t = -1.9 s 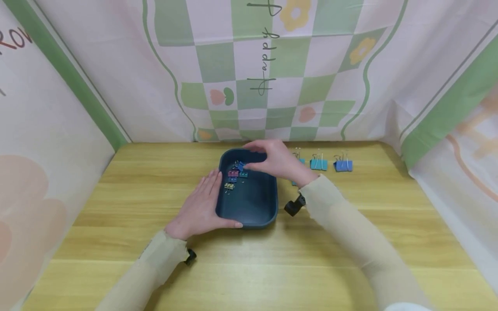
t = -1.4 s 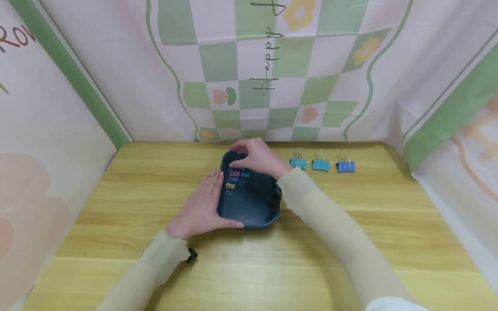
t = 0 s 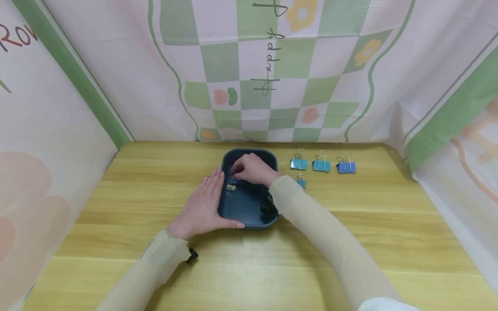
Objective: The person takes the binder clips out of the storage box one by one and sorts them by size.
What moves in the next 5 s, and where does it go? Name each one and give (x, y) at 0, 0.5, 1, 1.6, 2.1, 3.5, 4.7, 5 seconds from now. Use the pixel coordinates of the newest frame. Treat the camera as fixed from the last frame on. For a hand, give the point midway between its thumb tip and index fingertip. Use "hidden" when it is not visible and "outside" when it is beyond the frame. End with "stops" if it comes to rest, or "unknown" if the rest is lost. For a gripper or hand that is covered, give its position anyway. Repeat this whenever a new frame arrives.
pink binder clip: (235, 175) (237, 178) (237, 179) (238, 180) (240, 164) (308, 159) (323, 182) (323, 183)
right hand: (241, 175) (245, 170) (244, 172) (246, 182) (248, 166) (316, 161) (332, 182) (331, 179)

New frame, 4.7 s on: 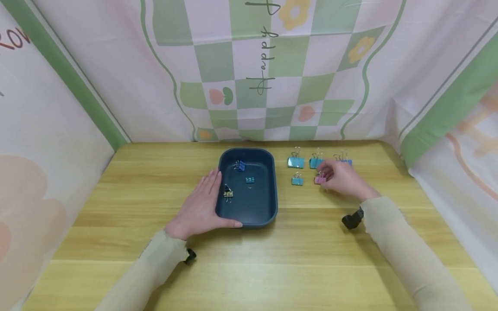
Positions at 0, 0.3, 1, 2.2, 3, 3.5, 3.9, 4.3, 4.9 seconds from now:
medium blue binder clip: (240, 166) (240, 166) (240, 166) (240, 166) (240, 166) (238, 168) (238, 170) (237, 177) (237, 179)
right hand: (329, 179) (328, 176) (312, 156) (255, 154) (248, 163) (249, 168) (247, 168) (248, 177) (249, 179)

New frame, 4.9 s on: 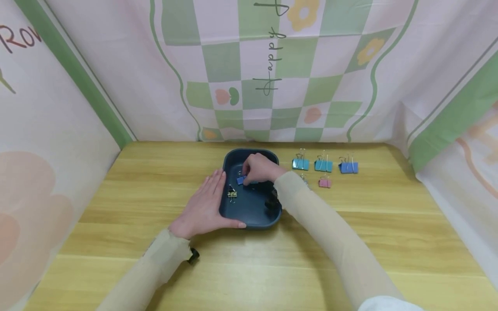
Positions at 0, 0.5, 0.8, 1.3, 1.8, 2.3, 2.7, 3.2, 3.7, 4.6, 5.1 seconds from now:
medium blue binder clip: (241, 180) (240, 172) (241, 162) (267, 165) (303, 175) (331, 180) (350, 184) (353, 187) stops
right hand: (253, 179) (252, 174) (254, 166) (279, 167) (315, 178) (345, 184) (363, 186) (365, 187) (368, 175) (317, 167) (275, 189)

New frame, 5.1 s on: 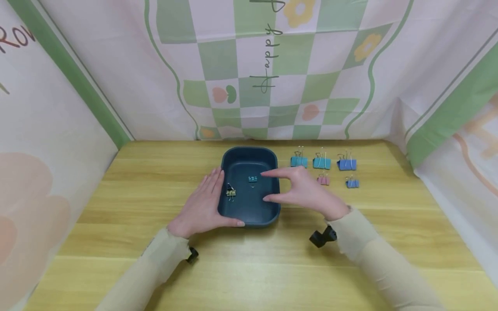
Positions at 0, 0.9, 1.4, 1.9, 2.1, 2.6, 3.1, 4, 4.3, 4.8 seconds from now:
small yellow binder clip: (231, 193) (231, 193) (231, 194) (232, 197) (233, 200) (230, 212) (241, 211) (243, 209) (244, 210) (243, 204)
right hand: (273, 187) (239, 196) (239, 197) (240, 196) (240, 194) (239, 198) (245, 203) (252, 213) (253, 214) (253, 208)

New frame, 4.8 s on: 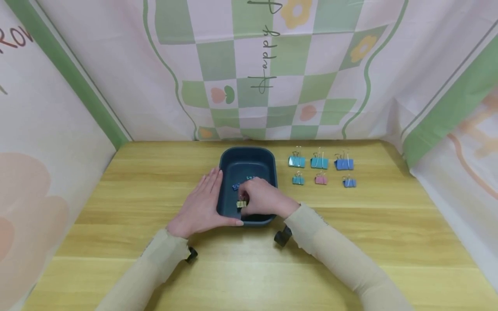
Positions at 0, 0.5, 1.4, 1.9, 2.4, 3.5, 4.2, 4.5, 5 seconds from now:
small yellow binder clip: (241, 204) (255, 179) (297, 171) (299, 194) (299, 198) stops
right hand: (251, 207) (267, 182) (309, 175) (312, 197) (310, 200) (281, 177) (250, 190) stops

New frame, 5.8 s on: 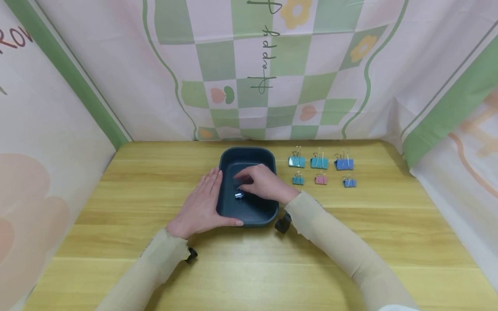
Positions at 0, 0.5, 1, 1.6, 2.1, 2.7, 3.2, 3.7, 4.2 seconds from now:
small blue binder clip: (239, 195) (239, 195) (241, 199) (244, 198) (244, 187) (274, 169) (303, 167) (321, 181) (324, 198)
right hand: (247, 183) (247, 195) (250, 198) (253, 201) (254, 190) (286, 172) (315, 170) (334, 185) (334, 201)

